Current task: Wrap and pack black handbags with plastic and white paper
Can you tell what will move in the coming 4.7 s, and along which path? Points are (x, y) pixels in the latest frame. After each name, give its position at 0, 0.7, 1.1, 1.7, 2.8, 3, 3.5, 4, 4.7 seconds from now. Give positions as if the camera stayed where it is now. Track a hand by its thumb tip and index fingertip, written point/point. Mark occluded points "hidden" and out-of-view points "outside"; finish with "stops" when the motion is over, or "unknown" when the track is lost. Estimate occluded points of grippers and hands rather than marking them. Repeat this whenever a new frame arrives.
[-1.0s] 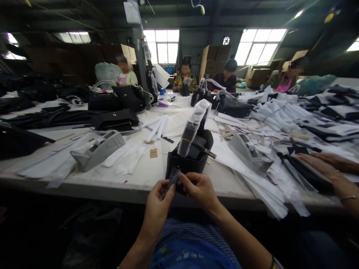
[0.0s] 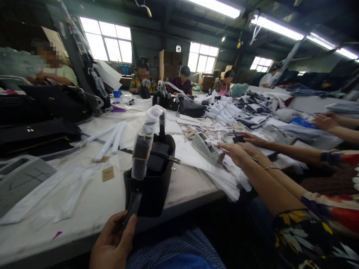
left hand: (137, 216)/(130, 212) (138, 218)/(130, 214) (137, 219)/(131, 214) (132, 220)/(133, 216) (133, 218)/(140, 232) (132, 219)/(136, 241) (133, 227)/(140, 235) (140, 226)/(144, 238) (136, 221)/(143, 215)
right hand: (220, 142)/(219, 144) (225, 159)/(225, 162) (206, 177)/(205, 179) (135, 203)/(139, 211) (137, 207)/(136, 214) (135, 209)/(133, 213) (141, 212)/(141, 217) (138, 213)/(135, 218) (116, 239)/(124, 221)

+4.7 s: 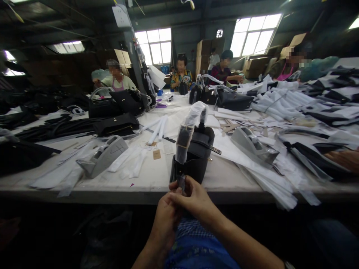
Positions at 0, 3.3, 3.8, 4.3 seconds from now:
black handbag with open flap and gold clasp: (116, 125) (121, 99) (174, 103) (204, 149)
left hand: (182, 188)/(185, 188) (117, 68)/(116, 73) (159, 44)/(164, 49) (182, 110)/(183, 111)

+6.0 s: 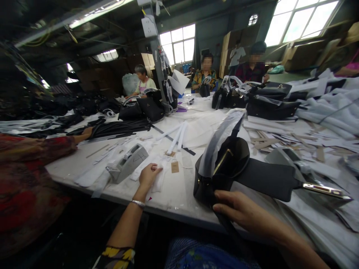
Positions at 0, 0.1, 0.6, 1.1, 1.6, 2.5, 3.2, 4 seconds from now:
black handbag with open flap and gold clasp: (222, 170) (222, 170) (222, 170) (222, 171) (215, 168) (223, 171) (235, 181) (237, 184)
small clear plastic sleeve: (158, 178) (158, 177) (170, 180) (192, 206) (180, 229) (193, 219) (215, 220) (218, 234)
left hand: (160, 166)/(156, 166) (158, 165)/(156, 166) (176, 182)/(172, 178) (191, 195)/(193, 196) (183, 222)/(178, 226) (199, 202)/(200, 204) (216, 214)/(217, 215) (216, 229)/(222, 226)
right hand: (214, 205)/(224, 213) (213, 204)/(222, 211) (203, 203)/(195, 195) (200, 200)/(197, 203) (199, 195)/(196, 194) (202, 195)/(201, 205) (218, 222)/(212, 215) (223, 221)/(219, 234)

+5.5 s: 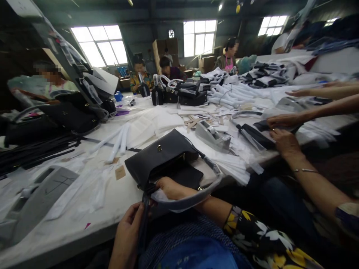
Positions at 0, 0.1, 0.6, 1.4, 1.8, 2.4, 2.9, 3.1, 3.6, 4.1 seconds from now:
black handbag with open flap and gold clasp: (162, 161) (162, 160) (165, 161) (149, 156) (147, 156) (147, 156) (149, 156) (150, 156) (146, 159) (146, 159)
small clear plastic sleeve: (144, 217) (144, 211) (144, 210) (159, 191) (160, 189) (160, 189) (159, 192) (158, 194) (155, 196) (156, 197)
left hand: (147, 203)/(149, 204) (145, 203)/(147, 203) (147, 207)/(147, 204) (161, 192)/(158, 191) (161, 192)/(157, 191) (161, 192)/(157, 191) (160, 193)/(159, 193) (160, 194)/(160, 194) (154, 195)/(155, 196) (156, 198)/(157, 198)
right hand: (146, 202)/(149, 200) (145, 201)/(149, 201) (187, 190)/(178, 186) (203, 151)/(200, 151) (218, 131)/(219, 136) (229, 144)/(233, 148) (177, 187)/(177, 192) (160, 188)/(162, 196) (163, 194)/(163, 196) (157, 190)/(159, 200)

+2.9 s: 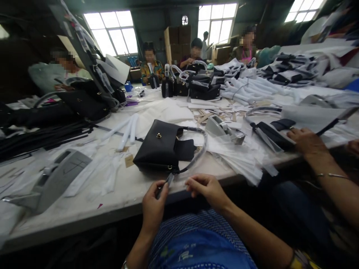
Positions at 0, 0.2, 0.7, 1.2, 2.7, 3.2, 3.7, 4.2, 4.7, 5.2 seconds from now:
black handbag with open flap and gold clasp: (159, 147) (159, 147) (156, 150) (156, 150) (160, 154) (152, 154) (153, 159) (155, 161) (156, 162) (149, 162)
small clear plastic sleeve: (167, 183) (166, 185) (164, 186) (164, 188) (168, 197) (167, 199) (167, 200) (168, 211) (169, 211) (168, 200)
left hand: (169, 184)/(167, 184) (168, 185)/(168, 185) (163, 186)/(163, 187) (164, 188)/(164, 188) (164, 197)/(167, 208) unknown
right hand: (187, 180)/(186, 185) (169, 179)/(170, 187) (171, 185)/(171, 187) (166, 181)/(167, 190) (162, 195)/(159, 199) (156, 207)/(157, 196) unknown

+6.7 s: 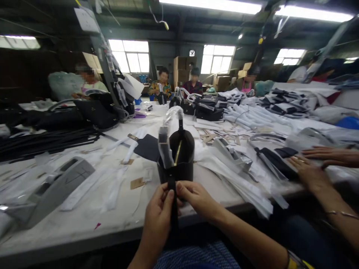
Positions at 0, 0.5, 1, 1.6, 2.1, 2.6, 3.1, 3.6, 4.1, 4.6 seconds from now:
black handbag with open flap and gold clasp: (177, 161) (179, 165) (180, 165) (181, 168) (180, 163) (180, 166) (177, 165) (175, 166) (168, 159) (184, 165)
small clear plastic sleeve: hidden hidden (112, 189) (111, 183) (162, 218) (158, 222) (161, 234) (163, 240) (166, 187) (183, 202)
left hand: (173, 187)/(174, 184) (121, 183)/(122, 184) (112, 177)/(108, 181) (112, 174)/(109, 174) (164, 198)/(160, 187) (160, 218)/(152, 207) (162, 234)/(156, 219) (165, 218)/(160, 208) (163, 183)/(158, 179) (183, 186)/(179, 184)
right hand: (176, 186)/(171, 200) (176, 195)/(170, 197) (176, 196)/(170, 196) (174, 207)/(169, 208) (171, 205)/(165, 205) (176, 206)/(181, 222) (170, 200)/(174, 216) (168, 200)/(171, 213) (170, 193)/(166, 191) (203, 173)/(200, 161)

